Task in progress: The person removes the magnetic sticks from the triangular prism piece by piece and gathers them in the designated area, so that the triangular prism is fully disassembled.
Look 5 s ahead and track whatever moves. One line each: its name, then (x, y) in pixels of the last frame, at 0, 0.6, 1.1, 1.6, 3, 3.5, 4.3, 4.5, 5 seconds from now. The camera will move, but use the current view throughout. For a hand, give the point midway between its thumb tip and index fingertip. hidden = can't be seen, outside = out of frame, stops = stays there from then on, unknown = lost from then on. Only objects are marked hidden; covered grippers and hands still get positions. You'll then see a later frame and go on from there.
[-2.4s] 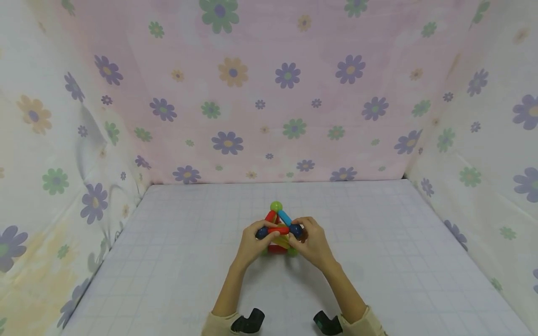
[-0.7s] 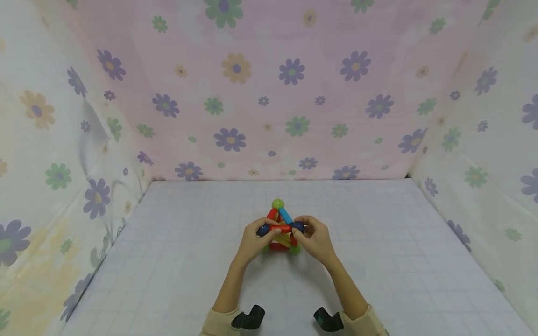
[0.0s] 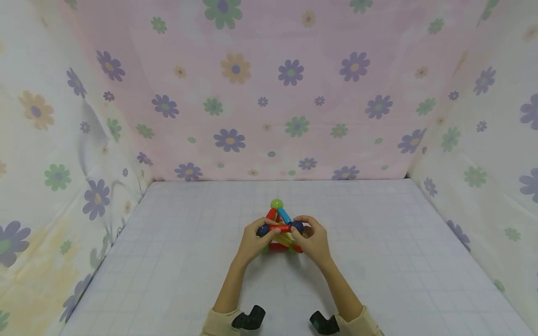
dark blue magnetic ball: (297, 227) (299, 226) (300, 228) (308, 225) (309, 220) (313, 214) (324, 205) (331, 203) (344, 200)
right hand: (298, 227) (299, 227) (297, 228) (302, 222) (312, 214) (315, 212) (328, 204) (337, 202) (350, 200)

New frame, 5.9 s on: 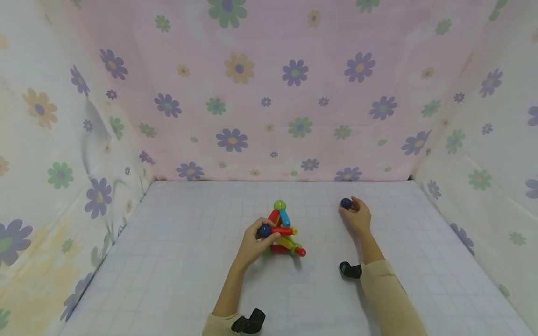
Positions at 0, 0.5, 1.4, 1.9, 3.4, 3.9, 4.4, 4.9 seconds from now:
right hand: (353, 204) (355, 206) (327, 212) (313, 218) (293, 234) stops

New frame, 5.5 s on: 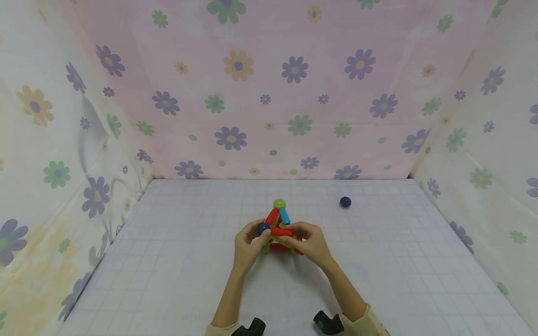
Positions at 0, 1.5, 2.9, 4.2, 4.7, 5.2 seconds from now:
red magnetic stick: (282, 231) (305, 227) (339, 219) stops
right hand: (289, 236) (311, 231) (345, 219) (343, 213) (318, 210) (294, 218)

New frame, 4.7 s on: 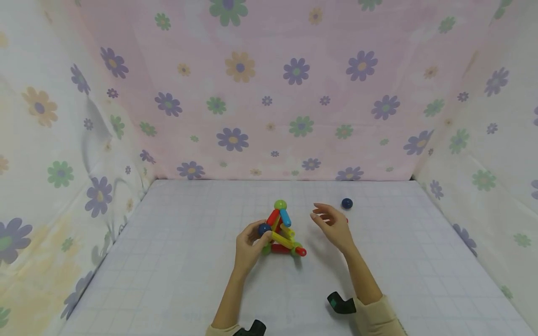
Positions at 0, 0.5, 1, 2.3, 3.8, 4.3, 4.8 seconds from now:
magnetic stick-and-ball triangular prism: (280, 237) (279, 237) (280, 237) (279, 248) stops
light blue magnetic stick: (286, 217) (286, 217) (286, 217) (283, 224) (287, 221) (298, 221) (315, 220)
right hand: (319, 211) (295, 219) (290, 222) (292, 224) (294, 223) (306, 224) (323, 221)

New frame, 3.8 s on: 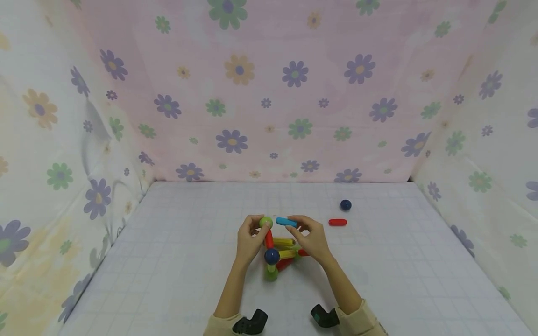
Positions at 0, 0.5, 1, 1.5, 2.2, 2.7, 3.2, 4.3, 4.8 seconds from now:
light blue magnetic stick: (287, 222) (297, 222) (313, 222) (328, 223) (339, 227) stops
right hand: (293, 224) (305, 225) (322, 223) (338, 223) (351, 226) (353, 227) (349, 225) (351, 224) (328, 220)

